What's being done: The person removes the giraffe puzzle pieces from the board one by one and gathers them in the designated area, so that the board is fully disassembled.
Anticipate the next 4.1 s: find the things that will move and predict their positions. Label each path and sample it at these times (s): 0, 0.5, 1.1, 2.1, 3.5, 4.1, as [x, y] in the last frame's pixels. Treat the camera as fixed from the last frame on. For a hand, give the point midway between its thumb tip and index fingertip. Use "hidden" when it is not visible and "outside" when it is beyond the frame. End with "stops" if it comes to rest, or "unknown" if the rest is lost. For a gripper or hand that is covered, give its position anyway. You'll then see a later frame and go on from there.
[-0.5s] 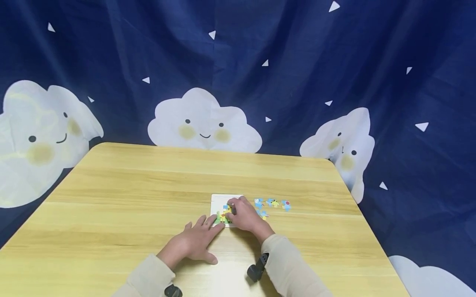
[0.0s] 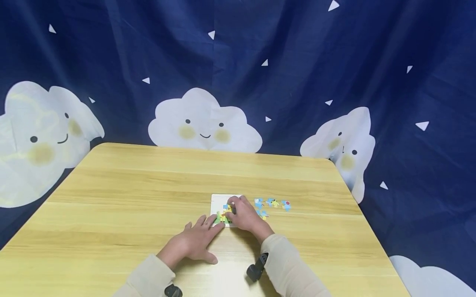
yellow giraffe body puzzle piece: [228, 209] [228, 207] [230, 205] [271, 204] [273, 214] hidden
right hand: [224, 210] [225, 209] [228, 204] [268, 204] [269, 209] [244, 209]

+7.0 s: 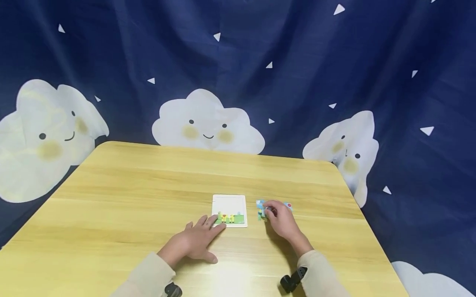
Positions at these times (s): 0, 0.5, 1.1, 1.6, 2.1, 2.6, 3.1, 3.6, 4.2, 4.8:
light blue puzzle edge piece: [266, 210] [288, 217] [291, 217] stops
right hand: [263, 210] [286, 215] [287, 218] [276, 209] [248, 208] [222, 215] [218, 219] [219, 218] [219, 216] [220, 214]

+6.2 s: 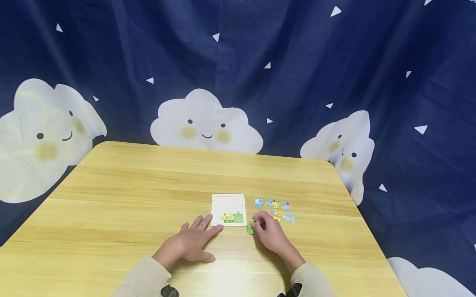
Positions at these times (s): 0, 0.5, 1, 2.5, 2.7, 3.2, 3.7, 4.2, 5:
green and yellow puzzle corner piece: [251, 229] [262, 231] [264, 231] hidden hidden hidden hidden hidden [265, 231]
giraffe legs puzzle piece: [228, 218] [228, 218] [228, 218] [228, 218] [228, 218] [228, 218] [229, 218] [239, 214] [279, 229]
right hand: [251, 223] [263, 228] [266, 228] [229, 220] [229, 220] [230, 220] [229, 218] [241, 216] [280, 227]

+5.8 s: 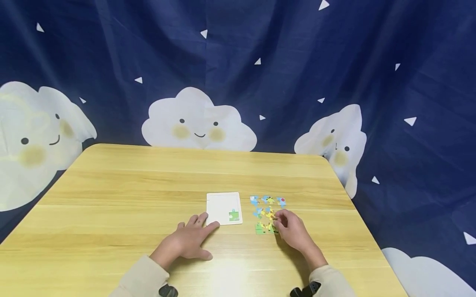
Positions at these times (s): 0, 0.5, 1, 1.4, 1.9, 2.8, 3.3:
green grass puzzle corner piece: [234, 215] [234, 215] [234, 215] [232, 215] [232, 214] [258, 211] [283, 221]
right hand: [273, 221] [251, 216] [233, 217] [231, 217] [229, 214] [260, 207] [283, 215]

